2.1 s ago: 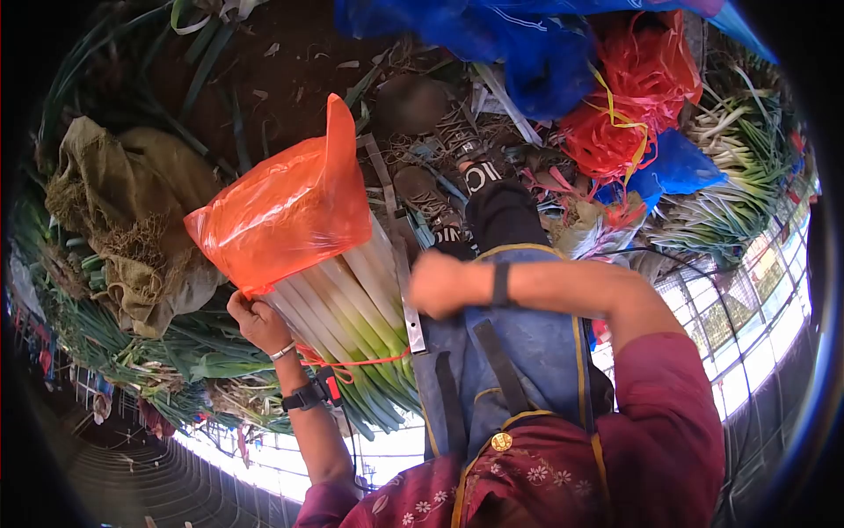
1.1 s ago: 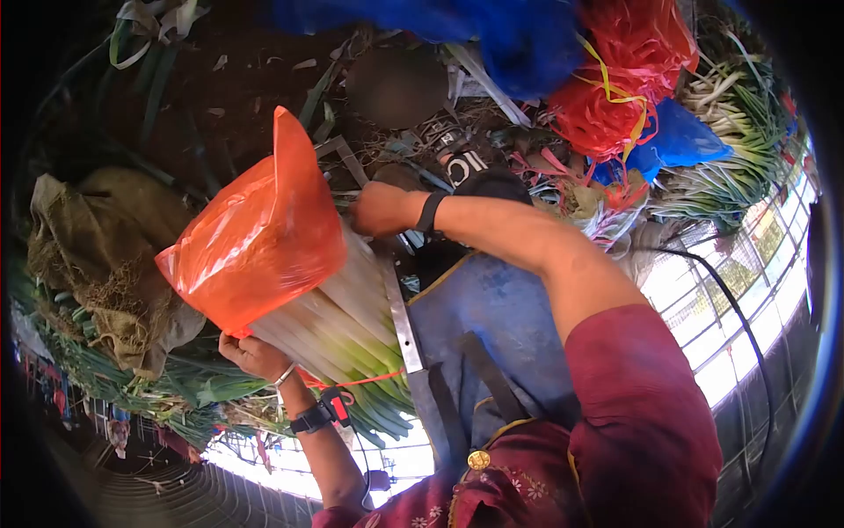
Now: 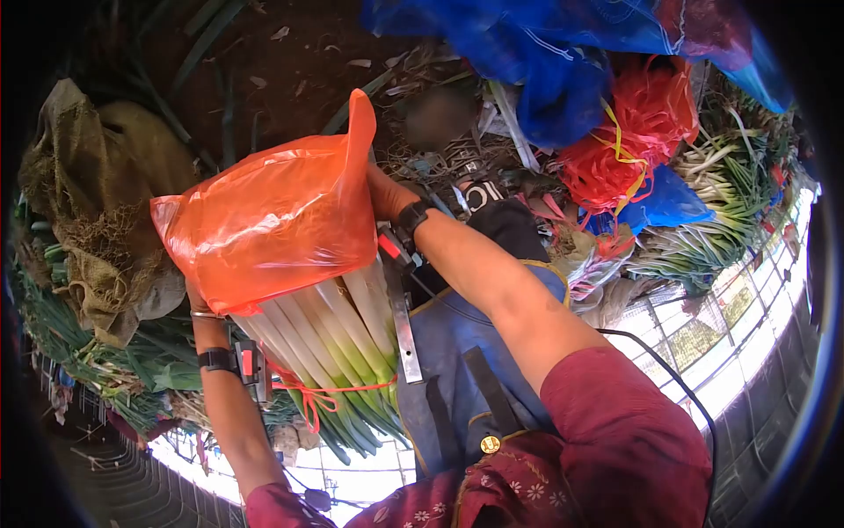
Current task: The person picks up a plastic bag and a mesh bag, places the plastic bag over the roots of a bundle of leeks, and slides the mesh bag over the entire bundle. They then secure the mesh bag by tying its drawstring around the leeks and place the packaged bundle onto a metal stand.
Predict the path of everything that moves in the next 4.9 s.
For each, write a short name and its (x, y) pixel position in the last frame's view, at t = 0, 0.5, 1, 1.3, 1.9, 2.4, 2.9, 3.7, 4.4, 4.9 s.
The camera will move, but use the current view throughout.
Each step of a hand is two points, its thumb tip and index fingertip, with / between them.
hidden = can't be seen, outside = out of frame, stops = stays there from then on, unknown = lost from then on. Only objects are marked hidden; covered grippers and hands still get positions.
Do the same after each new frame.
orange plastic bag: (270, 222) (274, 217) (272, 216) (269, 216) (252, 234) stops
blue mesh bag with red drawstring: (521, 59) (521, 59) (521, 59) (521, 59) (558, 14) (704, 318) (724, 224) (749, 236) hidden hidden
left hand: (190, 263)/(207, 247) (237, 287)/(248, 275) (242, 314)/(243, 301) (236, 325)/(235, 312) (189, 305)/(177, 269) (606, 376)/(563, 293) (473, 265)/(457, 234) (502, 334)/(554, 225) unknown
right hand: (339, 158)/(321, 169) (362, 204)/(358, 201) (460, 209)/(444, 191) (553, 23)/outside (554, 101)/(565, 90) (615, 494)/(620, 474) (669, 195)/(660, 172) unknown

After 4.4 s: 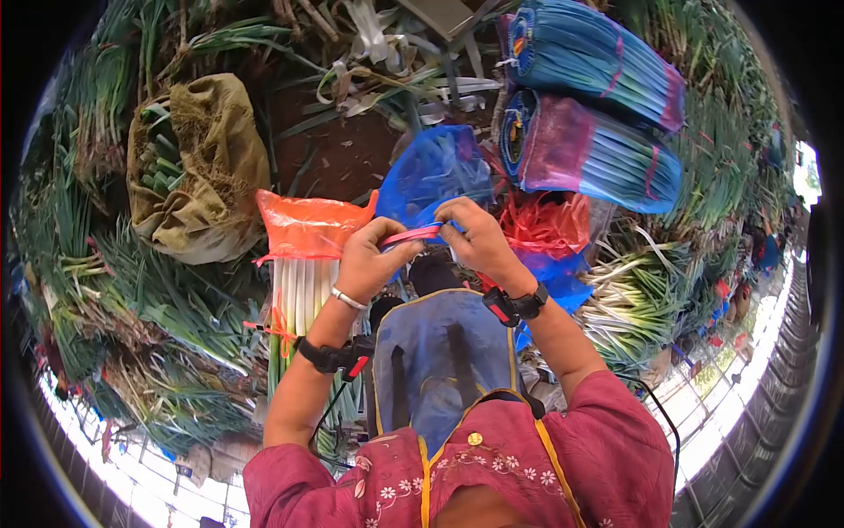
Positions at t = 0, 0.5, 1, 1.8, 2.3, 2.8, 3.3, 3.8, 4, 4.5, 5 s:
blue mesh bag with red drawstring: (429, 191) (426, 218) (403, 240) (387, 219) (374, 153) (320, 153) (344, 164) (341, 154) (345, 157) (338, 164) (331, 181)
left hand: (417, 247)/(412, 238) (395, 261)/(398, 245) (446, 305)/(437, 300) (340, 233)/(336, 230) (216, 139)/(214, 137) (199, 151)/(218, 148) (258, 211)/(259, 198) (264, 192)/(268, 184) (265, 202)/(270, 199) (265, 223)/(273, 231) (285, 255)/(272, 241)
right hand: (444, 227)/(442, 219) (458, 241)/(453, 238) (475, 233)/(469, 220) (505, 189)/(503, 176) (569, 97)/(555, 97) (580, 149)/(566, 137) (403, 220)/(402, 209) (376, 196)/(377, 194) (370, 202)/(371, 200) (369, 224)/(368, 218) (344, 258)/(350, 241)

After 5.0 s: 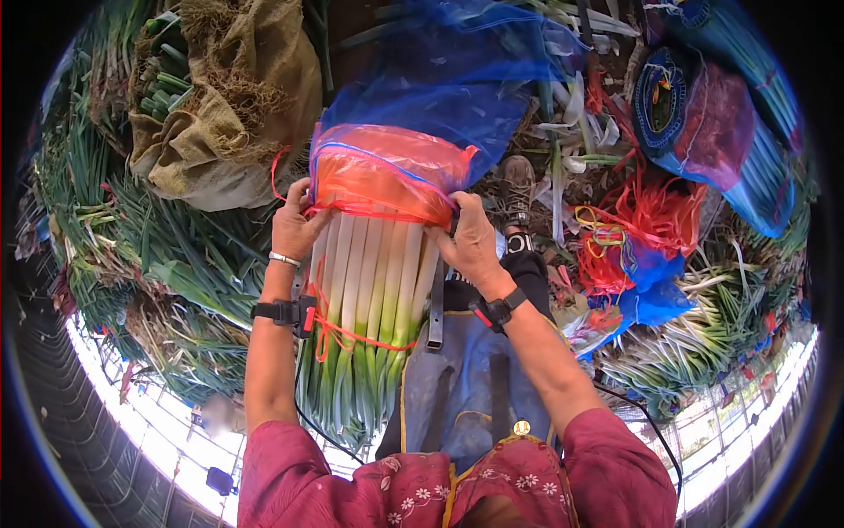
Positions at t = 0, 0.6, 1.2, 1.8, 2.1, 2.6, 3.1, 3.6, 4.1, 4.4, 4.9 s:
blue mesh bag with red drawstring: (429, 92) (423, 104) (422, 123) (416, 128) (407, 137) (392, 174) (392, 175) (381, 219) (384, 216) (384, 216) (376, 231)
left hand: (335, 209)/(314, 185) (317, 220)/(316, 213) (305, 274)/(303, 276) (300, 165)/(302, 166) (313, 199)/(308, 200) (283, 270)/(288, 258) (310, 206)/(309, 204) (299, 266)/(302, 261) (360, 300)/(370, 271) (369, 304)/(381, 289) (368, 343)/(361, 339)
right hand: (437, 225)/(453, 199) (453, 237)/(454, 227) (458, 287)/(455, 279) (469, 193)/(461, 192) (457, 202)/(457, 201) (467, 312)/(469, 307) (452, 212)/(455, 216) (453, 262)/(459, 261) (420, 295)/(419, 277) (412, 294)/(413, 291) (396, 342)/(395, 336)

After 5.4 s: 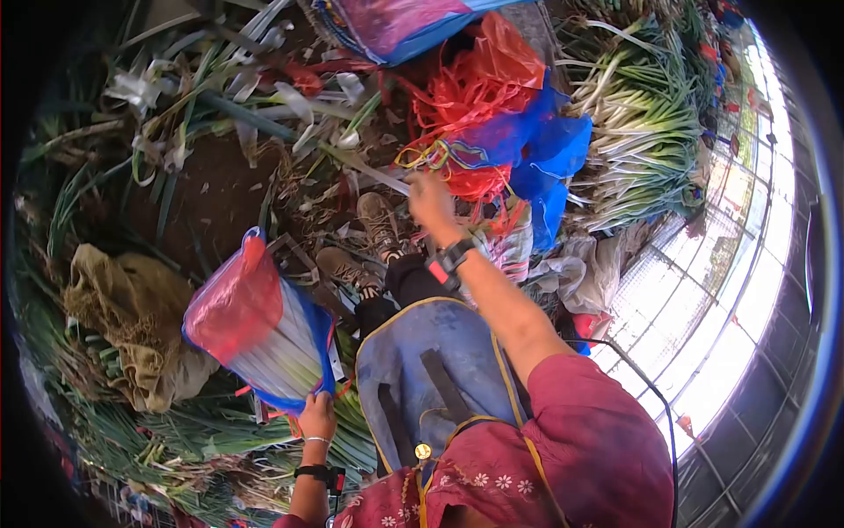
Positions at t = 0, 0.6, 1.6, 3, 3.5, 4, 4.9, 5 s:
blue mesh bag with red drawstring: (261, 330) (259, 328) (247, 377) stops
blue mesh bag with yellow drawstring: (504, 136) (506, 135) (236, 404) (213, 429) (190, 443) (178, 512) (128, 455) (133, 442)
left hand: (328, 400)/(324, 396) (315, 346)/(308, 338) (224, 482)/(232, 462) (204, 476)/(195, 474) (170, 477)/(172, 468) outside/(140, 521) (232, 467)/(207, 431) (246, 452)/(244, 423)
right hand: (411, 189)/(411, 180) (487, 153)/(486, 149) (274, 431)/(282, 405) (213, 381)/(173, 367) (212, 447)/(170, 388) outside/(153, 523) unknown

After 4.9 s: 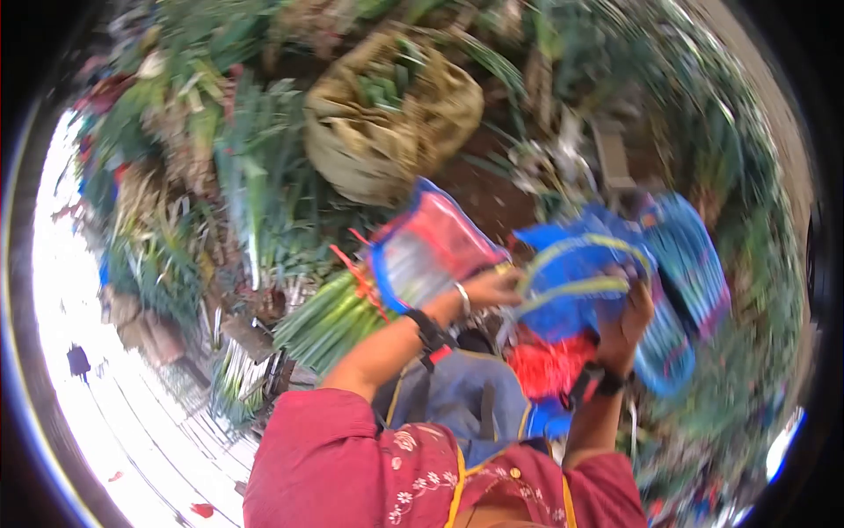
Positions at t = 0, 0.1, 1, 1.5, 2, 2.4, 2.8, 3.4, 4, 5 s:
blue mesh bag with yellow drawstring: (580, 275) (575, 275) (531, 254) (547, 259) (525, 258) (511, 245) (514, 254) (501, 266) (469, 276) (433, 331)
left hand: (521, 302)/(527, 286) (522, 309)/(525, 305) (461, 228)/(463, 232) (487, 277)/(485, 271) (409, 251)/(402, 241) (393, 223)/(395, 234) (408, 238)/(407, 240) (396, 243)/(401, 256) (361, 264)/(361, 276) (340, 285)/(340, 301)
right hand: (632, 277)/(631, 262) (631, 277)/(635, 261) (611, 284)/(619, 280) (622, 263)/(615, 265) (618, 258)/(614, 259) (613, 253)/(609, 257) (617, 257)/(614, 258) (603, 271)/(600, 268) (574, 282)/(568, 282) (533, 371)/(531, 359)

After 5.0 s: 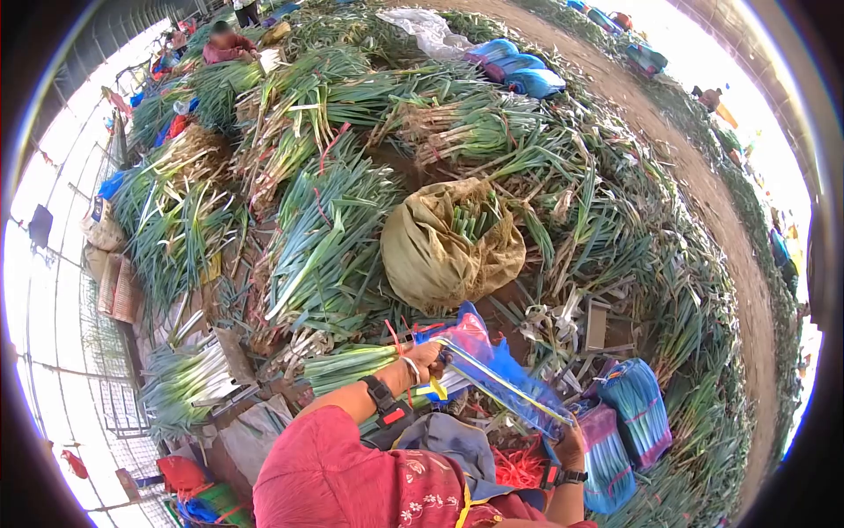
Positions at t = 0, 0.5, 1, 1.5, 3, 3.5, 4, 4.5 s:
blue mesh bag with yellow drawstring: (510, 383) (520, 382) (543, 366) (526, 385) (578, 306) (544, 337) (542, 336) (497, 344)
left hand: (451, 339)/(449, 349) (459, 345)/(462, 348) (494, 333)/(496, 334) (466, 342)/(468, 344) (546, 282)/(542, 278) (512, 307)/(512, 304) (503, 316)/(510, 309) (464, 311)/(464, 315)
right hand: (562, 417)/(561, 411) (572, 409)/(570, 403) (596, 398)/(594, 390) (580, 415)/(582, 406) (592, 360)/(598, 353) (569, 374)/(567, 370) (544, 387)/(548, 384) (493, 391)/(490, 387)

